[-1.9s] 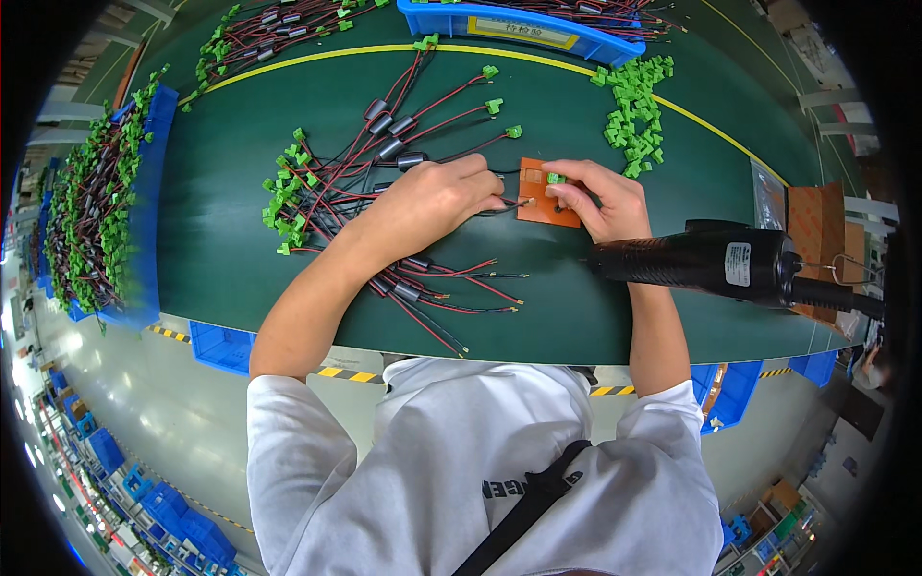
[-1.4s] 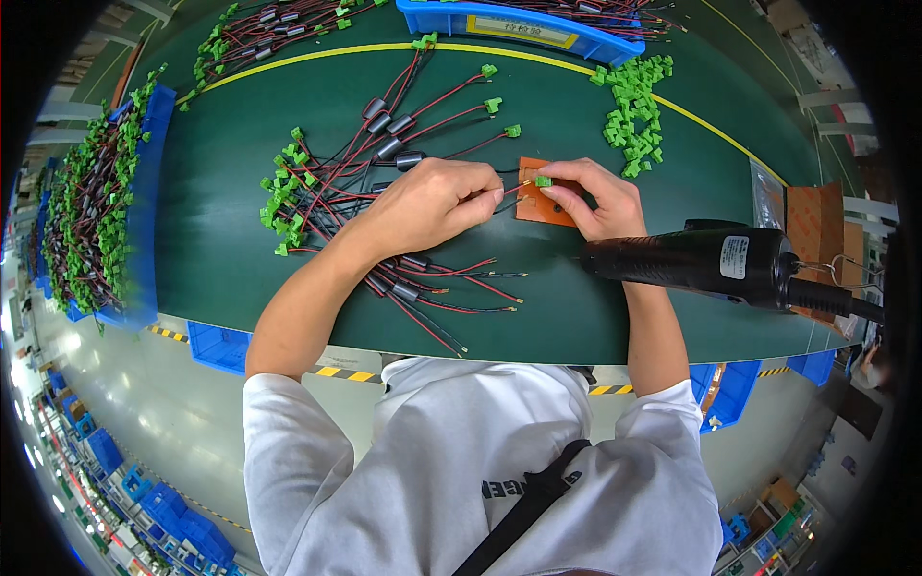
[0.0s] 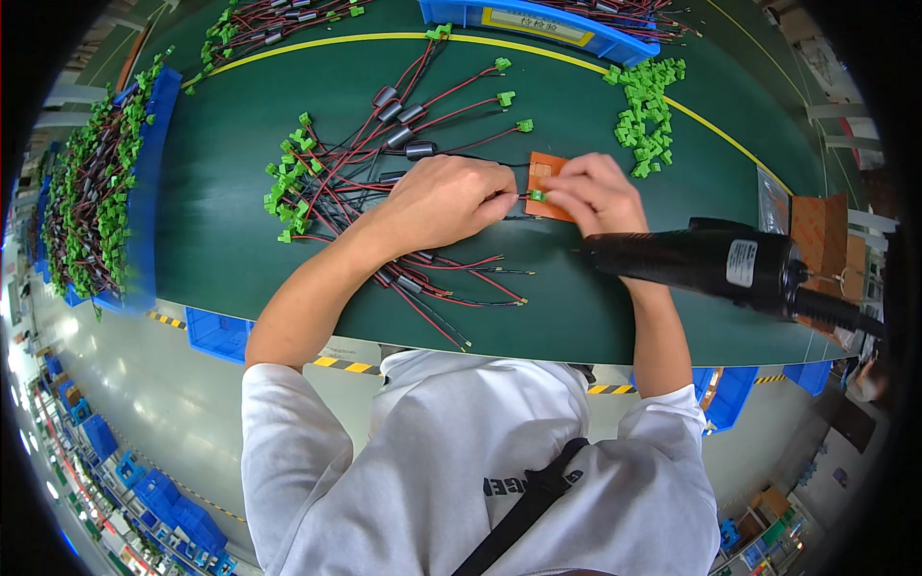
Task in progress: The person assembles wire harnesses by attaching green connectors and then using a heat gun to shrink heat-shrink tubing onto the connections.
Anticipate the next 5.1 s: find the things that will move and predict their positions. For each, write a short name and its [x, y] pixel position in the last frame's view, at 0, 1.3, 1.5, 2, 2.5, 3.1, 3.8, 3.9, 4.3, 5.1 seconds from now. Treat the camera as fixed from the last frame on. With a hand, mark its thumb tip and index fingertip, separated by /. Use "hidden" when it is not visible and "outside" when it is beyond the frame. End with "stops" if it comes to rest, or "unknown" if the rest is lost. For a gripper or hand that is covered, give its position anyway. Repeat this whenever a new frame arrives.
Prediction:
black electric screwdriver: [699, 261] [670, 181] [667, 175] [668, 159] [636, 141] [705, 259] stops
green connector: [536, 194] [518, 108] stops
green connector: hidden hidden hidden hidden hidden hidden [651, 138] [623, 138] [581, 160] [555, 172]
red and black wire harness with ferrite core: [392, 210] [402, 212] [402, 212] [396, 203] [409, 195] [416, 145] stops
red and black wire harness with ferrite core: hidden hidden hidden hidden hidden [420, 250] [420, 250] [420, 250] [420, 250] [383, 214]
left hand: [508, 201]/[502, 195] [513, 195]/[501, 192] [514, 195]/[503, 191] [513, 194]/[505, 188] [506, 201]/[498, 190] [397, 236]/[417, 211] [375, 227]/[395, 210] [399, 220]/[415, 201] [435, 227]/[441, 213] [507, 214]/[505, 206]
right hand: [559, 198]/[554, 185] [586, 149]/[620, 125] [586, 147]/[619, 123] [596, 129]/[617, 114] [567, 120]/[589, 108] [665, 162]/[667, 156] [666, 134]/[654, 123] [634, 137]/[624, 117] [571, 167]/[565, 148] [545, 183]/[539, 163]

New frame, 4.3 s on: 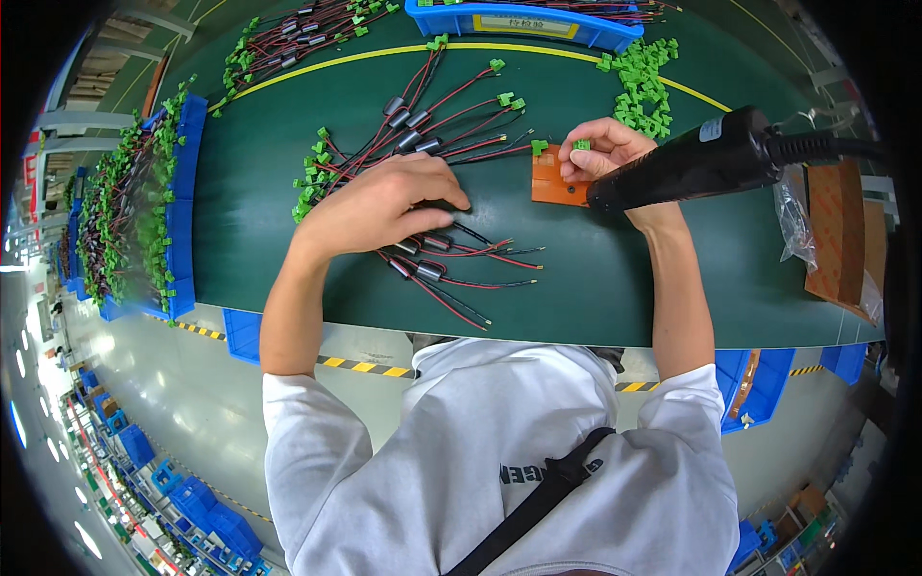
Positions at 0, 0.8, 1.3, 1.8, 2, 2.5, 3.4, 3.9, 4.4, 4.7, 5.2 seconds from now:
green connector: [582, 145] [559, 161] [558, 165] [558, 170] [559, 165] [555, 171] [552, 176] [549, 175] [551, 174] [547, 175] [542, 184]
red and black wire harness with ferrite core: [436, 240] [402, 210] [405, 211] [408, 210] [408, 211] [410, 210] stops
left hand: [449, 219]/[455, 206] [517, 203]/[515, 196] [525, 207]/[513, 202] [524, 190]/[519, 186] [523, 186]/[515, 181] [520, 183]/[513, 184] [524, 192]/[516, 187] [522, 190]/[514, 187] stops
right hand: [573, 153]/[565, 137] [552, 172]/[545, 154] [555, 177]/[547, 156] [561, 179]/[551, 161] [558, 180]/[548, 155] [559, 181]/[551, 159] [561, 179]/[558, 164] [558, 182]/[558, 165] [561, 183]/[557, 164] [555, 185]/[554, 167] [557, 189]/[558, 167]

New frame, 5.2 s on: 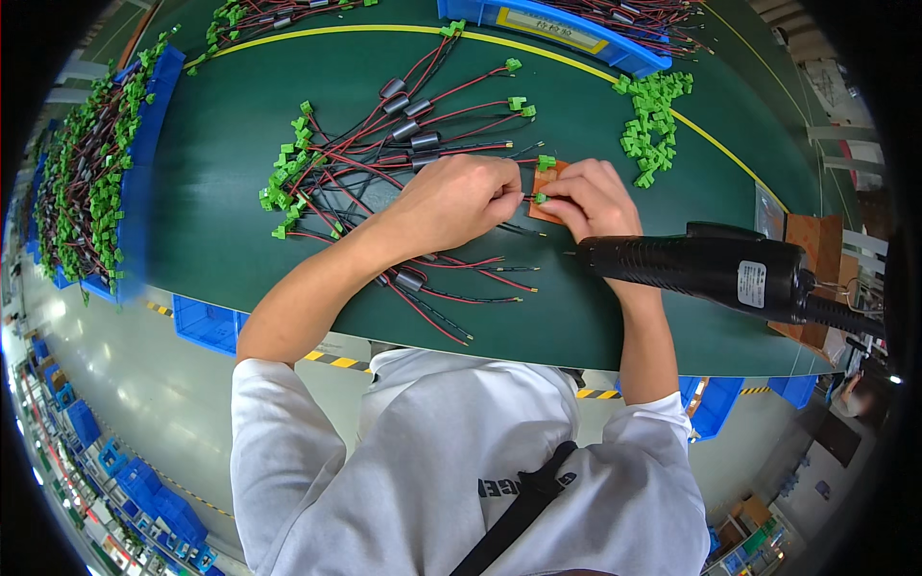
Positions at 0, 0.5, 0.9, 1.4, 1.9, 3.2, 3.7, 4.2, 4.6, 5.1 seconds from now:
black electric screwdriver: [705, 269] [707, 222] [683, 193] [661, 190] [699, 168] [690, 151] [711, 277] stops
green connector: [540, 199] [540, 198] [540, 198] [540, 198] [540, 198] [540, 198] [540, 198] [540, 198] [539, 196] [550, 127]
green connector: hidden hidden hidden hidden hidden hidden hidden [647, 168] [624, 163] [594, 165]
red and black wire harness with ferrite core: [399, 212] [402, 207] [408, 207] [409, 211] [407, 185] [403, 179] [411, 159] [411, 159] [436, 141] [428, 129]
red and black wire harness with ferrite core: hidden hidden hidden hidden hidden hidden [422, 245] [405, 236] [411, 231] [439, 216]
left hand: [513, 197]/[506, 190] [513, 194]/[506, 189] [516, 191]/[506, 190] [514, 196]/[505, 191] [518, 187]/[508, 184] [491, 203]/[495, 176] [416, 221]/[438, 198] [427, 210]/[438, 194] [467, 218]/[473, 194] [494, 155]/[515, 135]
right hand: [551, 205]/[557, 183] [653, 183]/[700, 152] [636, 149]/[667, 133] [586, 155]/[625, 137] [646, 128]/[652, 106] [613, 110]/[627, 98] [651, 173]/[664, 168] [645, 171]/[648, 159] [631, 159]/[620, 140] [590, 168]/[575, 149]

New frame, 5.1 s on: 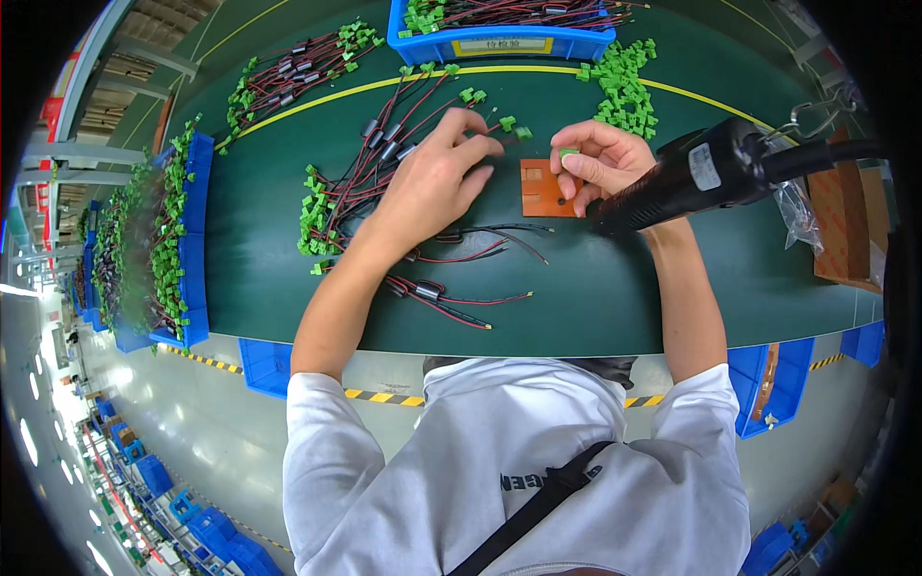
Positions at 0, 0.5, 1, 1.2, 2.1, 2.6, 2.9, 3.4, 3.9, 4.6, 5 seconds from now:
black electric screwdriver: [689, 176] [689, 176] [689, 176] [689, 176] [689, 176] [689, 176] [689, 176] [689, 176] [689, 176] [678, 166] [628, 141]
green connector: [523, 132] [532, 155] [532, 155] [532, 155] [532, 155] [532, 155] [532, 155] [532, 155] [532, 155] [532, 155] [530, 145]
green connector: [568, 153] [561, 167] [552, 175] [553, 179] [550, 178] [547, 182] [541, 192] [542, 196] [534, 198] stops
red and black wire harness with ferrite core: [421, 163] [429, 178] stops
red and black wire harness with ferrite core: [447, 235] [419, 239] [413, 238] [412, 239] [414, 238] [414, 240] [414, 240] [415, 241] [416, 243] [424, 241] [423, 243]
left hand: [481, 171]/[493, 149] [509, 221]/[511, 215] [512, 208]/[508, 204] [512, 207]/[506, 205] [513, 203]/[511, 204] [511, 204]/[510, 208] [513, 207]/[511, 210] [515, 211]/[513, 215] [517, 205]/[511, 205] [517, 199]/[510, 197] [517, 203]/[510, 205]
right hand: [562, 156]/[549, 144] [555, 180]/[539, 162] [548, 192]/[533, 164] [551, 193]/[539, 175] [553, 187]/[541, 167] [552, 192]/[536, 168] [548, 200]/[529, 178] [551, 205]/[530, 184] [545, 202]/[539, 185] [655, 183]/[651, 80] [568, 125]/[589, 88]

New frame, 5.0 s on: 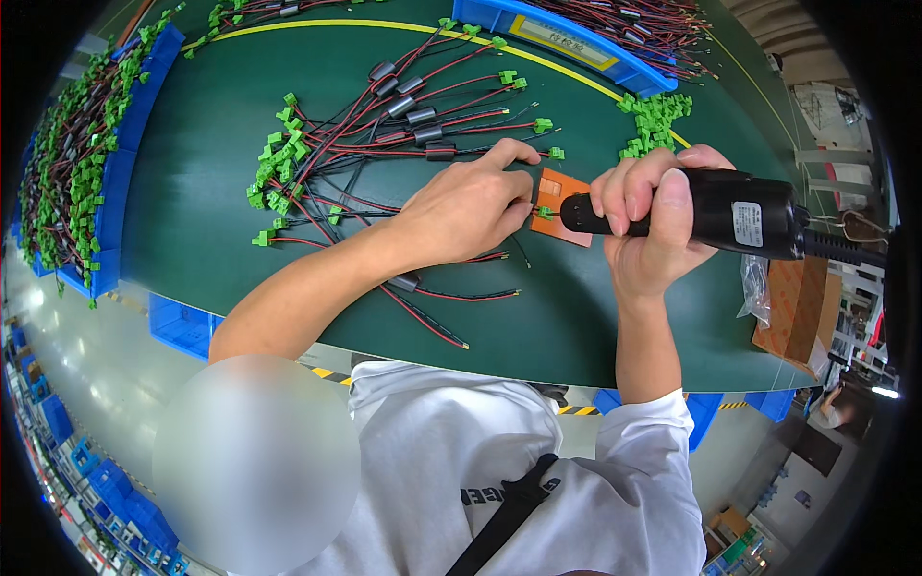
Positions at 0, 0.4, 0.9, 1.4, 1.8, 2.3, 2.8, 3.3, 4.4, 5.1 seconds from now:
black electric screwdriver: [694, 210] [686, 208] [698, 201] [692, 176] [660, 142] [718, 270] stops
green connector: [543, 212] [543, 212] [543, 212] [543, 212] [534, 203] [522, 192] [540, 161] stops
green connector: hidden hidden hidden hidden hidden hidden hidden hidden [628, 173] [559, 197]
red and black wire harness with ferrite core: [403, 223] [405, 222] [404, 220] [408, 216] [430, 206] [413, 146] hidden hidden hidden [424, 165]
left hand: [522, 209]/[511, 207] [523, 206]/[513, 205] [522, 206]/[513, 205] [519, 205]/[512, 199] [518, 203]/[512, 192] [420, 173]/[429, 151] [473, 200]/[492, 185] [496, 185]/[496, 178] [512, 211]/[511, 206] [508, 219]/[502, 211]
right hand: [656, 172]/[689, 148] [643, 172]/[666, 155] [663, 170]/[685, 143] [626, 145]/[642, 131] [595, 130]/[616, 106] [674, 162]/[672, 145] [643, 187]/[645, 176] [655, 208]/[661, 193] [631, 179]/[625, 150] [553, 210]/[550, 184]

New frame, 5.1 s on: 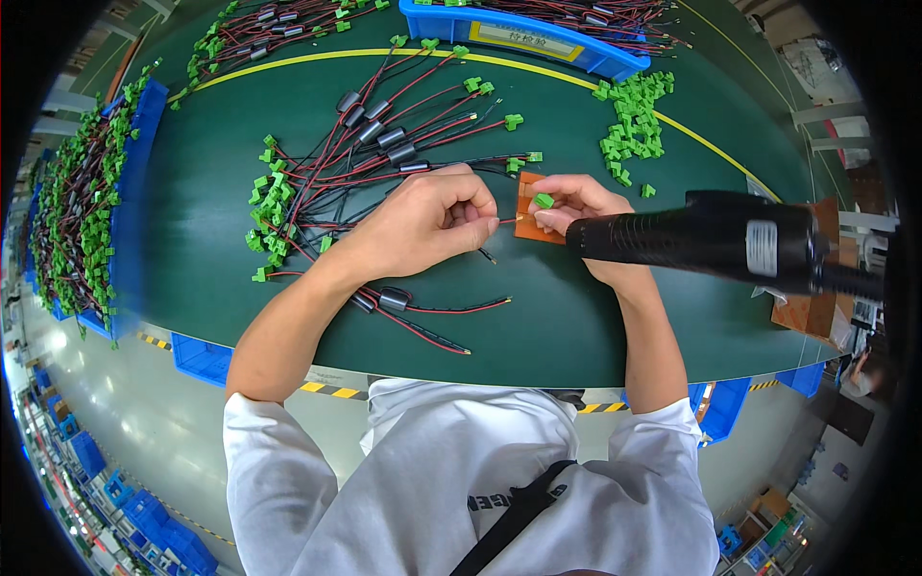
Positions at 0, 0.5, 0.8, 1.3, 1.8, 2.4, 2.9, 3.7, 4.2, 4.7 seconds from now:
black electric screwdriver: [703, 238] [703, 238] [703, 238] [703, 238] [703, 238] [703, 238] [703, 238] [703, 238] [688, 209] [665, 181]
green connector: [543, 200] [532, 210] [530, 210] [530, 211] stops
red and black wire harness with ferrite core: [372, 245] [376, 243] [376, 245] [377, 246] [379, 246] [379, 247] [379, 247] [387, 243] [389, 246] [397, 248]
left hand: [491, 230]/[486, 223] [494, 220]/[487, 217] [495, 220]/[488, 217] [496, 225]/[489, 220] [498, 224]/[489, 223] [495, 228]/[489, 228] [498, 225]/[491, 219] [504, 216]/[495, 211] [507, 209]/[497, 205] [509, 210]/[502, 204]
right hand: [538, 214]/[532, 189] [533, 220]/[527, 195] [532, 222]/[526, 200] [535, 220]/[527, 198] [538, 220]/[528, 204] [536, 224]/[526, 210] [536, 223]/[527, 209] [580, 213]/[569, 175] [653, 192]/[662, 116] [605, 150]/[623, 119]

